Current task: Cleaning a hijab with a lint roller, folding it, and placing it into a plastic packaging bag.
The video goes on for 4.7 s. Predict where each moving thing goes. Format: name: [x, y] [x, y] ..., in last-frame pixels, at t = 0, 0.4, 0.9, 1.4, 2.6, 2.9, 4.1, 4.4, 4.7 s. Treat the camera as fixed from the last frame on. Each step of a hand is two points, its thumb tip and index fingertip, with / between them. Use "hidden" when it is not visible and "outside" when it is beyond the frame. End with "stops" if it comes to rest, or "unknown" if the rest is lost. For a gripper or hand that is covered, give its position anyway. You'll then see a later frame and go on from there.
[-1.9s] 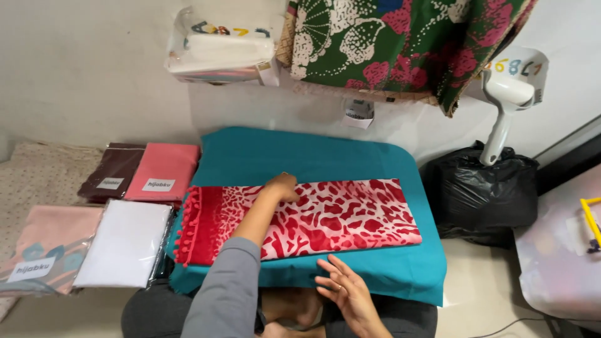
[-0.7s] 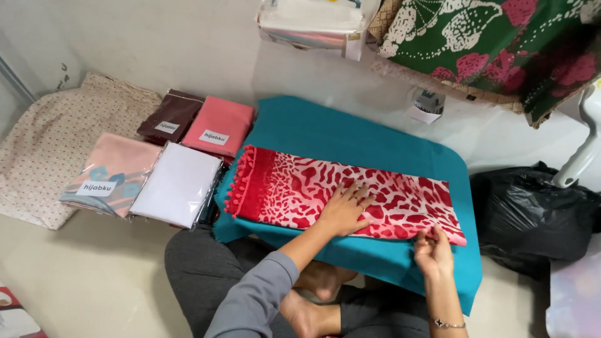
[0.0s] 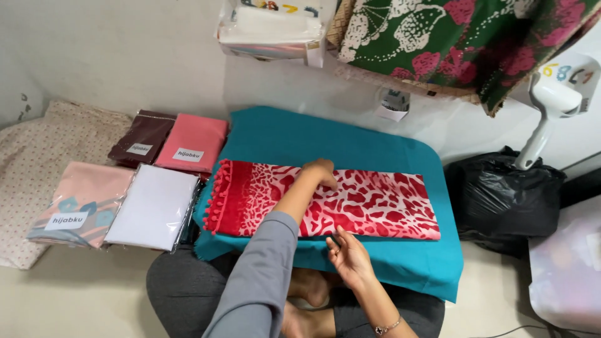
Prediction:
red and white patterned hijab: [324, 203] [340, 204] [367, 167] [344, 193] [350, 199] [349, 200] [345, 223] [355, 202] [355, 200]
left hand: [336, 190]/[327, 180] [363, 166]/[359, 166] [371, 89]/[360, 63] [307, 221]/[303, 206] [327, 177]/[321, 167] [330, 175]/[317, 167] [304, 239]/[323, 230] [329, 196]/[323, 196] [331, 187]/[325, 177]
right hand: [339, 228]/[339, 230] [405, 233]/[406, 232] [461, 140]/[465, 126] [382, 248]/[379, 239] [383, 209]/[385, 196] [376, 196]/[388, 188] [368, 257]/[355, 237] [377, 215]/[377, 229] [374, 193]/[374, 205]

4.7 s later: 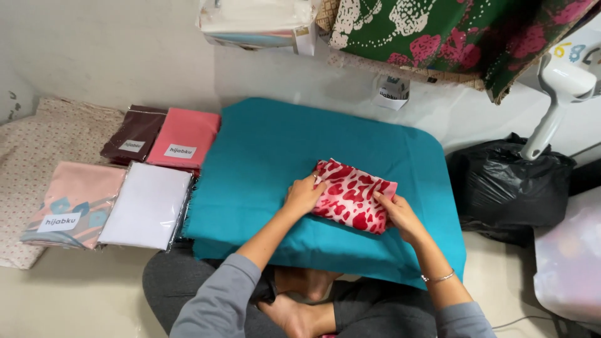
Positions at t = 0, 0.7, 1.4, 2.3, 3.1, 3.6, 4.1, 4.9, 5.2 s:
red and white patterned hijab: [352, 196] [353, 201] [349, 206] [373, 217] [372, 210] stops
left hand: [328, 183]/[321, 173] [352, 190]/[349, 169] [339, 208]/[340, 175] [360, 203]/[375, 170] [365, 206]/[372, 186] [280, 46]/[280, 5] [263, 25]/[269, 25] outside outside
right hand: [372, 190]/[372, 202] [374, 182]/[376, 183] [376, 203]/[381, 195] [407, 209]/[413, 203] [363, 217]/[371, 193] stops

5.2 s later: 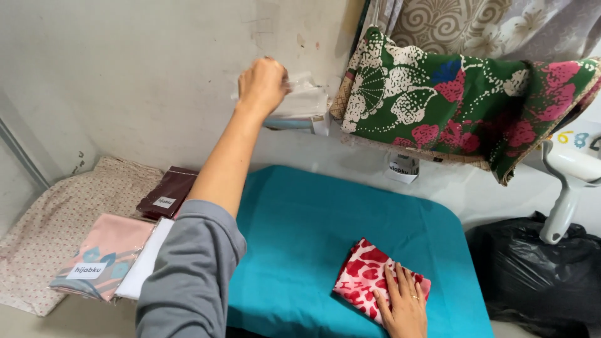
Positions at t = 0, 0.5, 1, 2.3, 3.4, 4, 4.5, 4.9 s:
clear plastic packaging bag: [295, 95] [286, 79] [290, 60] [297, 245] [283, 311] [280, 256] [269, 262] [280, 251]
left hand: [284, 79]/[282, 79] [285, 64]/[281, 60] [267, 34]/[275, 18] [263, 221]/[249, 231] [237, 273]/[234, 277] [306, 296]/[300, 277] [305, 294]/[302, 285] [302, 289]/[297, 278]
right hand: [375, 290]/[387, 264] [375, 290]/[386, 265] [375, 290]/[387, 265] [361, 295]/[380, 259] [342, 295]/[339, 286] [341, 286]/[342, 282] [328, 286]/[328, 282] [338, 294]/[343, 277]

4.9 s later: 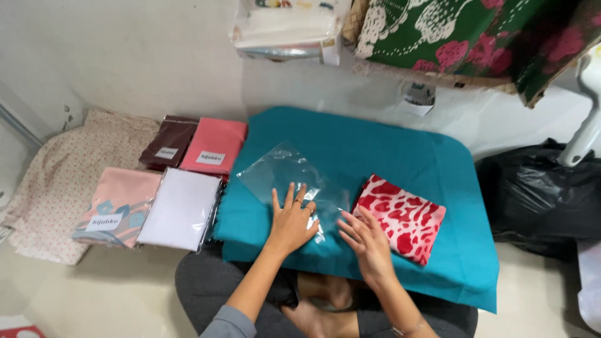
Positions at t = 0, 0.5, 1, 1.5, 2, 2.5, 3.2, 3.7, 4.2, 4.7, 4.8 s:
red and white patterned hijab: [399, 218] [394, 218] [392, 220] [397, 226] [400, 223] [395, 224] [397, 229] [389, 223] [401, 218] [355, 245] [354, 243]
clear plastic packaging bag: [293, 188] [293, 180] [284, 179] [286, 184] [286, 184] [286, 184] [286, 184] [287, 179] [286, 187] stops
left hand: [318, 221]/[312, 211] [316, 220]/[315, 209] [316, 219]/[313, 194] [391, 222]/[384, 203] [376, 219]/[375, 193] [369, 216]/[375, 201] [372, 223]/[367, 211] [320, 213]/[314, 206] [310, 218]/[312, 215] [306, 229]/[313, 216] [306, 233]/[315, 212]
right hand: [355, 221]/[358, 206] [392, 204]/[403, 189] [395, 215]/[402, 195] [425, 239]/[422, 208] [418, 230]/[424, 211] [413, 225]/[403, 200] [405, 235]/[406, 241] [392, 242]/[396, 239] [411, 231]/[408, 225] [363, 248]/[360, 248] [361, 247]/[360, 245]

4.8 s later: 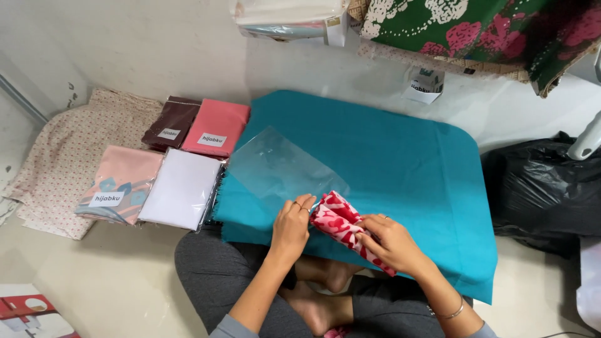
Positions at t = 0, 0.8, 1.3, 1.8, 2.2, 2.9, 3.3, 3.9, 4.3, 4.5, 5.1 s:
red and white patterned hijab: [350, 231] [345, 226] [341, 225] [331, 225] [330, 218] [341, 210] [346, 210] [344, 208] [364, 207] [361, 208] [352, 207]
clear plastic packaging bag: [286, 174] [292, 169] [283, 172] [286, 159] [295, 151] [322, 158] [332, 172] [331, 169] [343, 162] [341, 168] [340, 193]
left hand: [304, 219]/[313, 199] [303, 214]/[321, 207] [291, 214]/[312, 196] [332, 230]/[349, 218] [335, 209]/[330, 203] [341, 200]/[333, 192] [341, 193]/[339, 197] [333, 192]/[341, 195] [343, 205]/[349, 196] [348, 210]/[350, 203] [362, 231]/[362, 226]
right hand: [358, 235]/[357, 233] [349, 232]/[354, 230] [347, 233]/[348, 227] [342, 227]/[338, 227] [343, 229]/[341, 222] [358, 211]/[356, 207] [363, 212]/[359, 210] [352, 215]/[347, 197] [393, 231]/[395, 226] [390, 233]/[394, 227] [384, 226]/[382, 226]

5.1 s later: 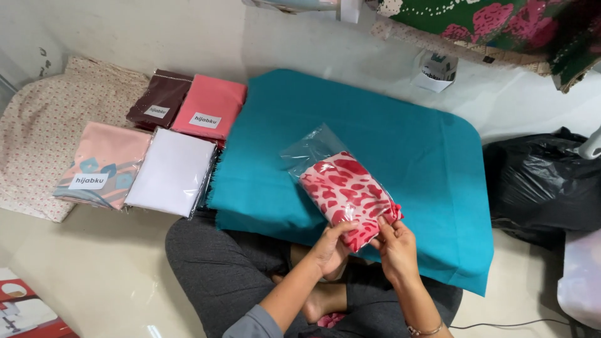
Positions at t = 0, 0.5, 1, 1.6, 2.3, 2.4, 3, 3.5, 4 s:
red and white patterned hijab: [349, 198] [341, 192] [309, 185] [306, 185] [311, 182] [315, 181] [323, 183] [315, 174] [322, 177]
clear plastic packaging bag: [338, 184] [335, 182] [312, 189] [303, 183] [309, 182] [314, 182] [324, 188] [317, 185] [328, 188]
left hand: [359, 224]/[359, 218] [347, 244]/[355, 251] [345, 257]/[336, 268] [347, 215]/[353, 209] [369, 218]/[365, 222] [362, 222]/[365, 215] [316, 235]/[319, 233] [313, 245]/[316, 237] [329, 176]/[331, 158]
right hand: [380, 219]/[378, 219] [370, 213]/[366, 210] [340, 197]/[338, 189] [343, 208]/[349, 212] [343, 203]/[345, 200] [343, 203]/[345, 199] [336, 211]/[342, 214] [323, 201]/[320, 200] [357, 192]/[340, 196]

